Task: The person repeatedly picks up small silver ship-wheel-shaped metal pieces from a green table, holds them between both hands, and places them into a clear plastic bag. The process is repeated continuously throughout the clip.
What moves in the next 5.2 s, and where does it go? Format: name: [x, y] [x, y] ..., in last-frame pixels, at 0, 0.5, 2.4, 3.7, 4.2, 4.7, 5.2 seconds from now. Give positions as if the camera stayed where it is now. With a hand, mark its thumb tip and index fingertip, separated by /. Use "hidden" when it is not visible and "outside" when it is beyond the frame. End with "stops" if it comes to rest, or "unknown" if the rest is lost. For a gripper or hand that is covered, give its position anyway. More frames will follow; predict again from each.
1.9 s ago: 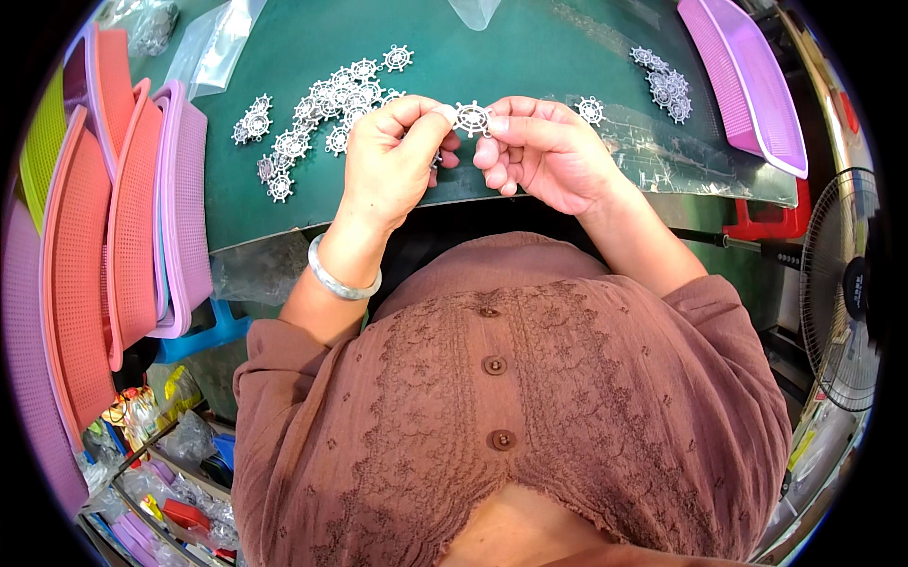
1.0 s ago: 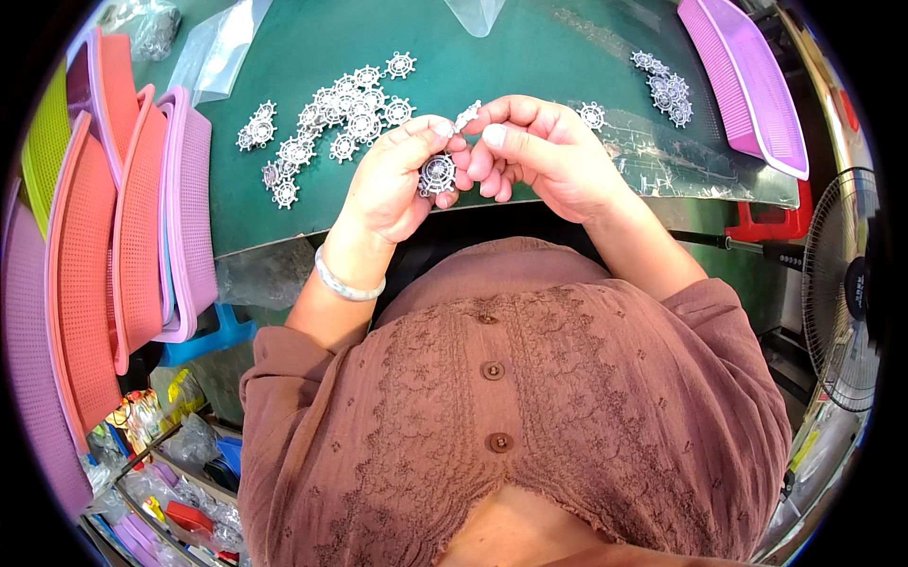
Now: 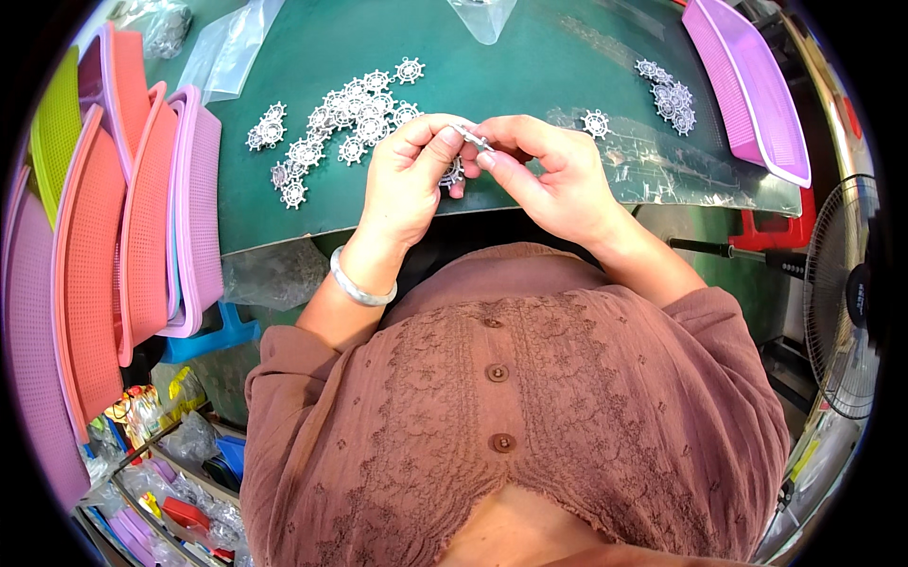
silver ship-wheel charm: [472, 137] [478, 132] [476, 123] [484, 129] [485, 130] [486, 131] [494, 136]
small stack of silver ship-wheel charms: [451, 173] [451, 180] [451, 189] [468, 196] [465, 190] [465, 192] [441, 171]
left hand: [454, 130]/[473, 132] [455, 138]/[470, 138] [459, 143]/[473, 147] [481, 152]/[492, 158] [462, 141]/[491, 157] [464, 144]/[489, 156] [478, 157]/[479, 148]
right hand: [488, 156]/[476, 137] [494, 147]/[484, 135] [510, 121]/[491, 117] [503, 114]/[489, 114] [505, 112]/[490, 113] [507, 115]/[491, 111] [515, 125]/[498, 112]

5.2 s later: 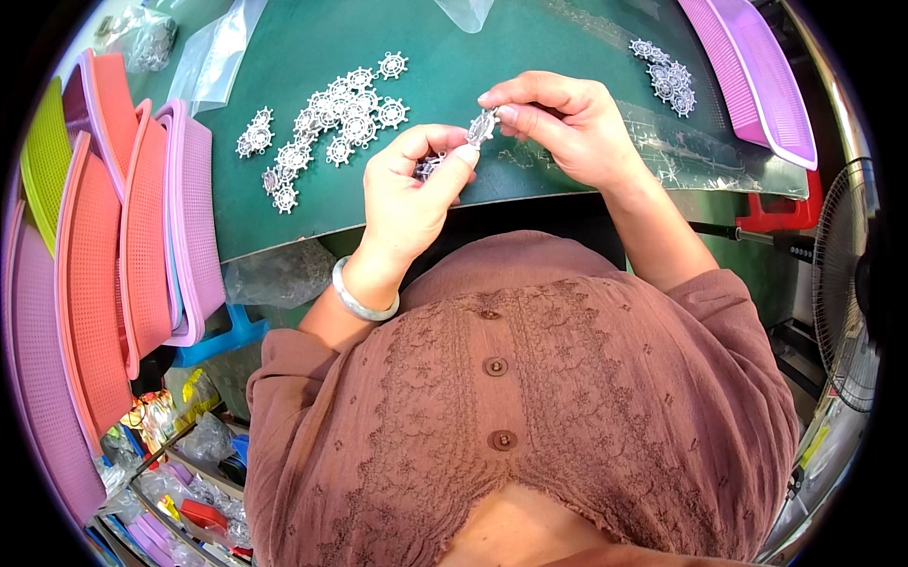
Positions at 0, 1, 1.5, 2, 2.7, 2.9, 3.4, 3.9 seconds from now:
silver ship-wheel charm: [481, 128] [484, 132] [480, 132] [483, 134] [481, 134] [490, 132] [665, 60] hidden
small stack of silver ship-wheel charms: [428, 167] hidden hidden hidden [439, 177] [444, 173] [439, 150] [439, 154]
left hand: [466, 150]/[467, 141] [473, 156]/[461, 144] [471, 155]/[459, 143] [475, 156]/[464, 145] [475, 157]/[465, 143] [479, 156]/[471, 141] [473, 132]/[475, 124] [470, 136]/[474, 126]
right hand: [503, 115]/[484, 103] [505, 118]/[480, 102] [513, 133]/[478, 106] [503, 140]/[478, 110] [503, 144]/[479, 113] [510, 137]/[491, 115] [676, 63]/[674, 43] [597, 125]/[588, 78]

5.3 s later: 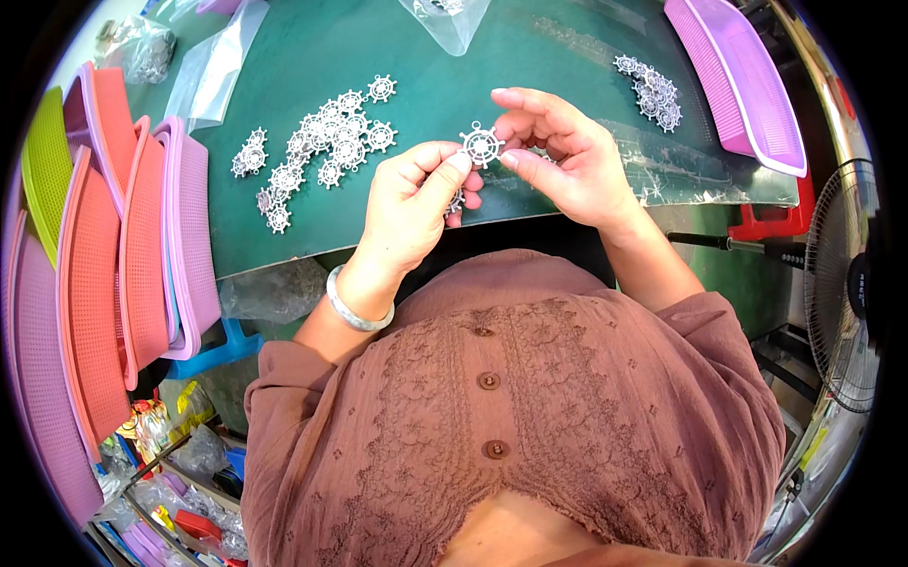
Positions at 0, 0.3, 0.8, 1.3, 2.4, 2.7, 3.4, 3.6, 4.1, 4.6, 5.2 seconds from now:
silver ship-wheel charm: [481, 146] [483, 147] [484, 151] [481, 153] [477, 153] [474, 151] [471, 153] [468, 155] [472, 161] stops
small stack of silver ship-wheel charms: hidden [455, 203] [455, 205] [454, 208] [445, 202] [443, 201] [442, 197] [440, 196] [418, 181] stops
right hand: [512, 160]/[496, 96] [514, 150]/[497, 98] [512, 150]/[490, 95] [508, 154]/[478, 96] [501, 133]/[481, 99] [507, 132]/[483, 102] [501, 150]/[482, 103] [499, 154]/[480, 105] [491, 174]/[470, 116] [494, 168]/[478, 109] [490, 175]/[469, 126]

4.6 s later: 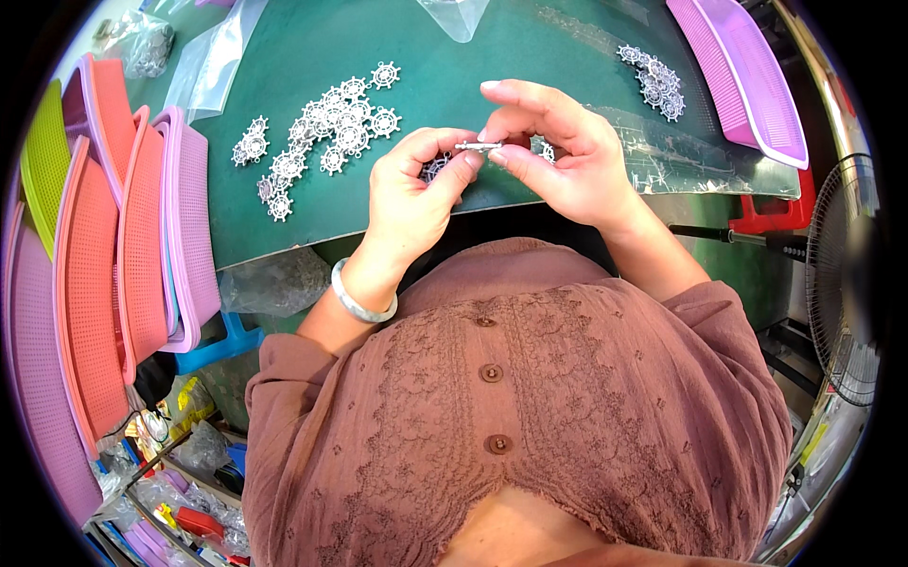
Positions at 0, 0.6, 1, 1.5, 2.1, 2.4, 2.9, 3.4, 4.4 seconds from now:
silver ship-wheel charm: [478, 146] [472, 148] [485, 142] [495, 143] [497, 145] [492, 147] [497, 137] [479, 62] hidden
right hand: [501, 151]/[486, 91] [497, 159]/[477, 108] [505, 147]/[485, 98] [504, 152]/[493, 95] [503, 153]/[485, 93] [501, 156]/[486, 90] [510, 145]/[496, 82] [498, 68]/[480, 17] [496, 25]/outside

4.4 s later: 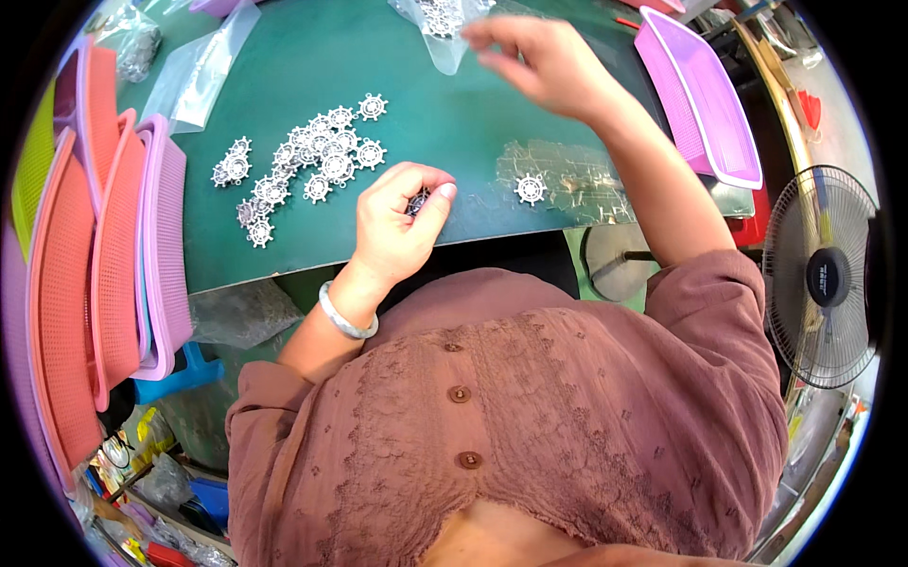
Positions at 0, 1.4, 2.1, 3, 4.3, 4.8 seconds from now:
silver ship-wheel charm: [531, 187] [481, 172] [477, 168] [472, 171] stops
small stack of silver ship-wheel charms: [418, 201] [441, 223] [441, 224] [441, 227] [439, 224] [433, 226]
right hand: [485, 67]/[469, 31] [498, 170]/[491, 117] [498, 161]/[484, 116] [485, 159]/[473, 115] stops

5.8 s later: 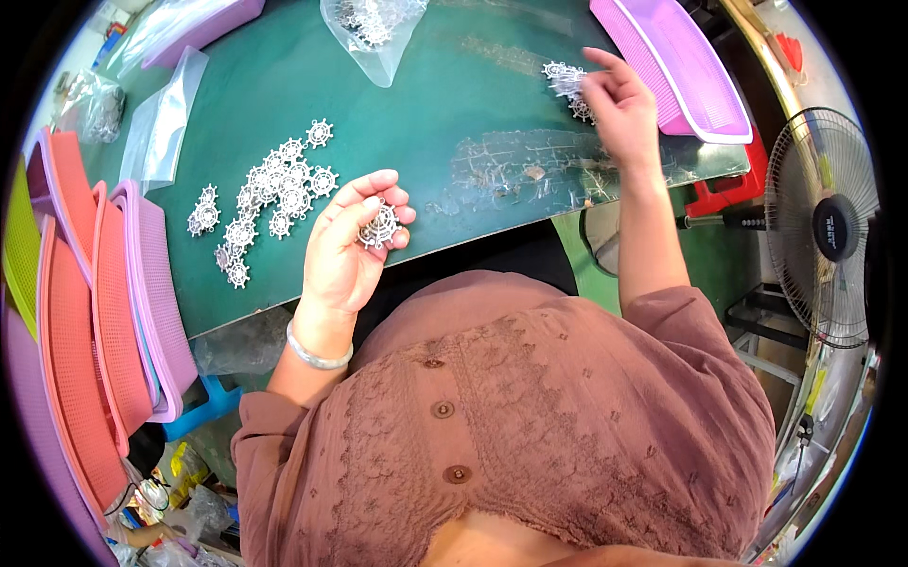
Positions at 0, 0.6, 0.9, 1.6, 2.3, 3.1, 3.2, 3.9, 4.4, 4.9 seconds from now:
small stack of silver ship-wheel charms: [377, 227] [390, 204] [388, 203] [392, 208] [400, 207] [405, 215] [405, 216] [360, 254] [388, 334] [376, 393]
left hand: [371, 199]/[391, 177] [381, 214]/[380, 149] [383, 211]/[375, 147] [390, 215]/[384, 153] [390, 215]/[397, 166] [394, 209]/[397, 169] [394, 209]/[397, 169] [354, 225]/[360, 218] [386, 309]/[386, 295] [365, 375]/[356, 357]
right hand: [580, 83]/[580, 57] [446, 191]/[428, 149] [423, 203]/[402, 157] [422, 203]/[394, 157] [434, 187]/[406, 145] [431, 189]/[410, 155] [429, 190]/[408, 157] [421, 223]/[398, 175] [421, 227]/[364, 222] [435, 219]/[367, 213]

